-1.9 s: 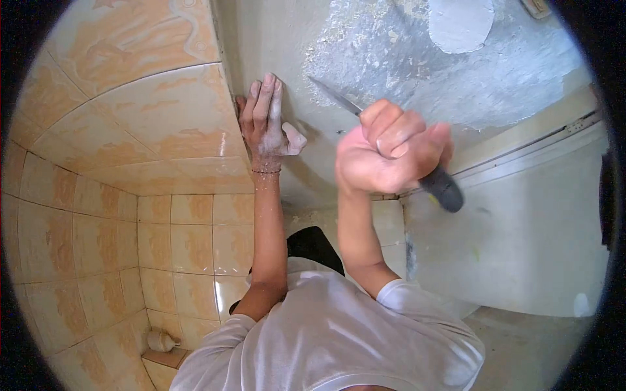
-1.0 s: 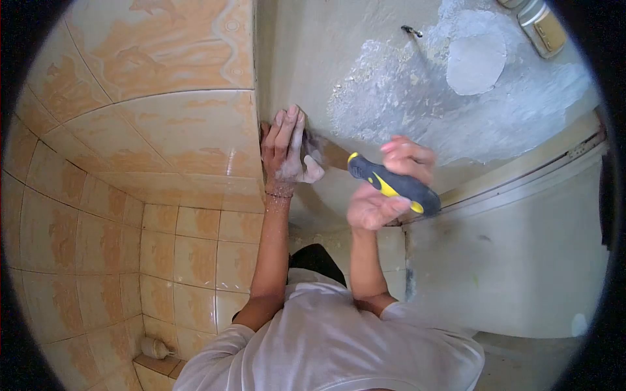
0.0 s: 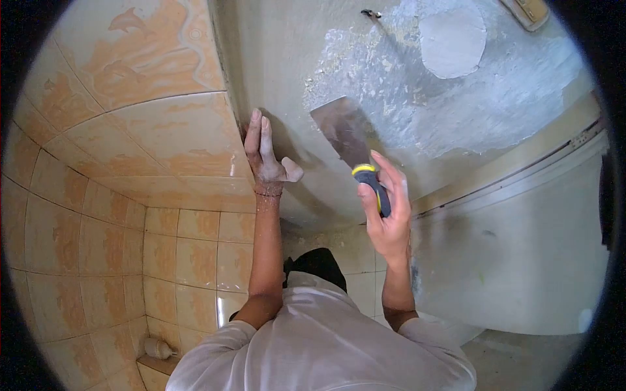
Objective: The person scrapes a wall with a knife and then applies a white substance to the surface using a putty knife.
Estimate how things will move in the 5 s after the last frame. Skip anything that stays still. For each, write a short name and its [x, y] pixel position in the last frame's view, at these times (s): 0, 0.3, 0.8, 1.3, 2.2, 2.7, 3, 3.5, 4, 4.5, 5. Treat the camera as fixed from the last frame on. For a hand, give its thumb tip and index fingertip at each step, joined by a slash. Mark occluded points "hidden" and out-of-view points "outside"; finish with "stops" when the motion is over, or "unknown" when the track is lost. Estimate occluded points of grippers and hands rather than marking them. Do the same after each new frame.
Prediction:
putty knife with black and yellow handle: [362, 168] [373, 161] [377, 146] [368, 141] [367, 163] [352, 166] [346, 163] [356, 146] stops
left hand: [294, 160]/[261, 119] [289, 154]/[260, 119] [298, 153]/[267, 112] [302, 158]/[270, 114] [295, 147]/[271, 112] stops
right hand: [365, 183]/[373, 158] [375, 175]/[381, 169] [377, 164]/[385, 153] [370, 158]/[377, 146] [364, 176]/[372, 162] [351, 179]/[365, 160] [343, 180]/[346, 146] [350, 158]/[346, 125] [352, 157]/[353, 117] [357, 155]/[351, 115] [353, 161]/[353, 117]

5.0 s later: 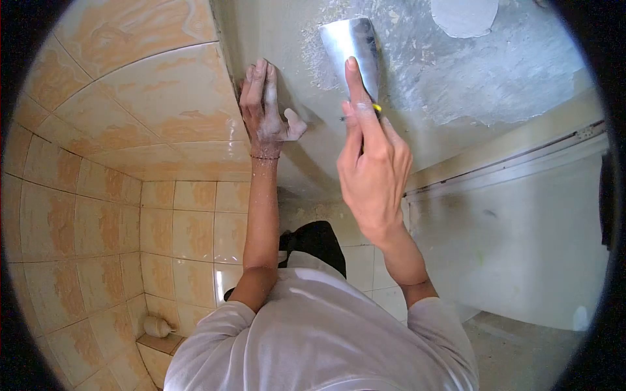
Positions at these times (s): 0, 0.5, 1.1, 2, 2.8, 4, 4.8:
putty knife with black and yellow handle: [361, 96] [364, 99] [367, 89] [387, 88] [382, 87] [380, 171] [404, 121]
left hand: [291, 105]/[269, 67] [291, 107]/[269, 68] [294, 108]/[271, 69] [303, 109]/[273, 68] [296, 111]/[275, 71] [311, 126]/[271, 67] [309, 124]/[270, 69]
right hand: [357, 115]/[358, 67] [360, 116]/[358, 71] [365, 105]/[357, 69] [378, 96]/[377, 59] [370, 104]/[372, 65] [397, 179]/[405, 169] [422, 95]/[421, 110]

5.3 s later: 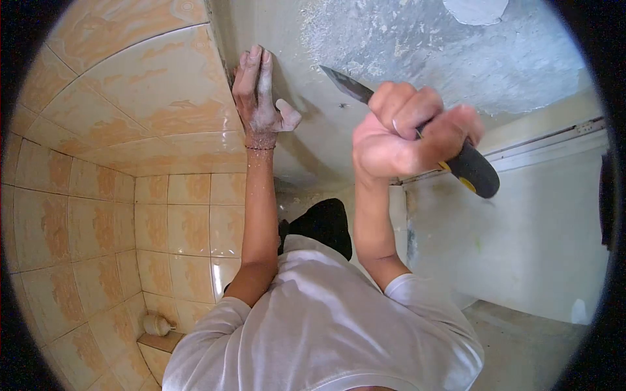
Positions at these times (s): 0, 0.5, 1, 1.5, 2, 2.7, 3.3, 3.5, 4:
putty knife with black and yellow handle: [406, 118] [402, 121] [387, 108] [416, 109] [477, 149] [452, 126] [452, 130] [442, 125] [471, 157]
left hand: [306, 111]/[263, 54] [306, 111]/[266, 54] [308, 119]/[269, 55] [302, 113]/[267, 54] [307, 121]/[268, 54] [294, 99]/[267, 52] [307, 115]/[266, 54] stops
right hand: [431, 111]/[433, 116] [462, 125]/[441, 130] [383, 82]/[397, 94] [418, 72]/[418, 96] [475, 133]/[477, 147] [462, 113]/[464, 129] [464, 107]/[462, 121] [457, 112]/[453, 126] [467, 122]/[457, 136]

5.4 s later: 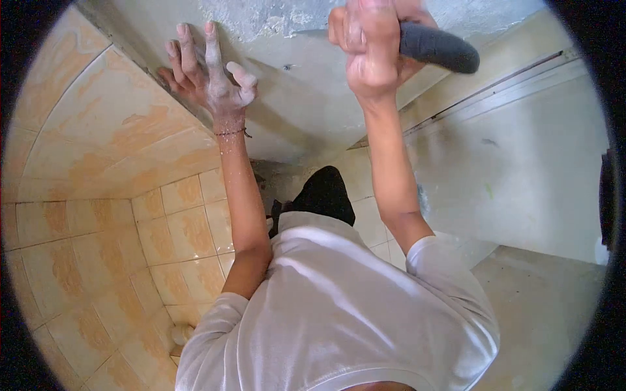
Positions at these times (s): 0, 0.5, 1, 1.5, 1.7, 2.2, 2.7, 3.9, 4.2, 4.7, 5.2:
putty knife with black and yellow handle: [386, 38] [374, 44] [399, 65] [412, 71] [371, 51] [377, 41] [424, 77] [437, 74] [410, 56] [436, 78] [432, 75]
right hand: [377, 52]/[378, 22] [332, 9]/[357, 17] [327, 3]/[355, 23] [338, 16]/[364, 34] [345, 14]/[358, 41] [355, 1]/[369, 29] [419, 75]/[422, 81] [436, 46]/[435, 70] [433, 38]/[430, 63] [448, 58]/[443, 78] [427, 49]/[429, 71]

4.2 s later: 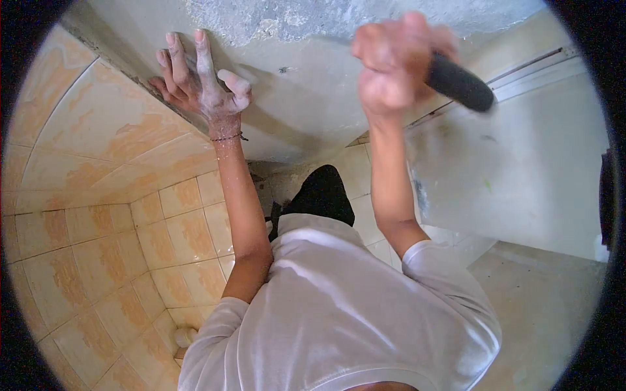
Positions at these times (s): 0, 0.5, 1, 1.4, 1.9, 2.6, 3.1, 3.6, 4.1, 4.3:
putty knife with black and yellow handle: [406, 61] [433, 82] [428, 81] [398, 61] [440, 95] [387, 52] [442, 84] [419, 69] [399, 54] [434, 83]
right hand: [430, 41]/[426, 67] [445, 63]/[440, 82] [424, 54]/[426, 76] [408, 37]/[404, 57] [450, 82]/[448, 93] [376, 22]/[373, 32] [425, 39]/[430, 66] [419, 32]/[422, 59] [396, 21]/[398, 45] [394, 39]/[412, 60]

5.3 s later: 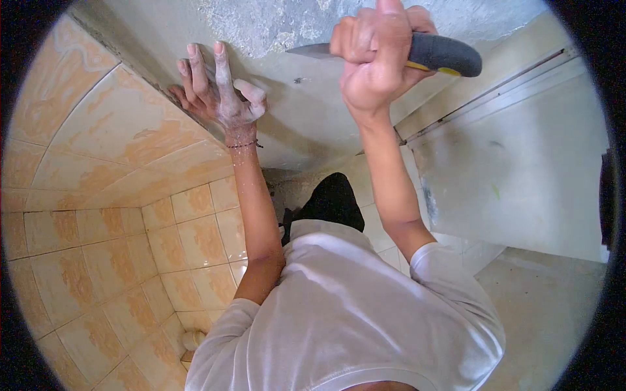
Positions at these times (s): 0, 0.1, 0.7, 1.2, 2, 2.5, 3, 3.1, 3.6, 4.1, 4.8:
putty knife with black and yellow handle: [386, 50] [403, 58] [422, 85] [369, 72] [426, 105] [394, 71] [400, 73] [364, 54] [394, 84] [402, 75] [388, 86]
left hand: [246, 84]/[225, 45] [247, 82]/[226, 44] [245, 79]/[217, 45] [249, 80]/[220, 44] [245, 80]/[224, 43] [254, 83]/[222, 44] [259, 78]/[222, 43] [259, 80]/[225, 44] [259, 80]/[221, 44] [246, 81]/[223, 45] unknown
right hand: [394, 3]/[391, 37] [422, 25]/[420, 58] [378, 20]/[390, 48] [367, 31]/[373, 64] [416, 79]/[436, 108] [375, 42]/[399, 57] [354, 22]/[367, 46] [361, 37]/[374, 64] [370, 51]/[381, 75] [416, 49]/[418, 73] [391, 66]/[396, 83]

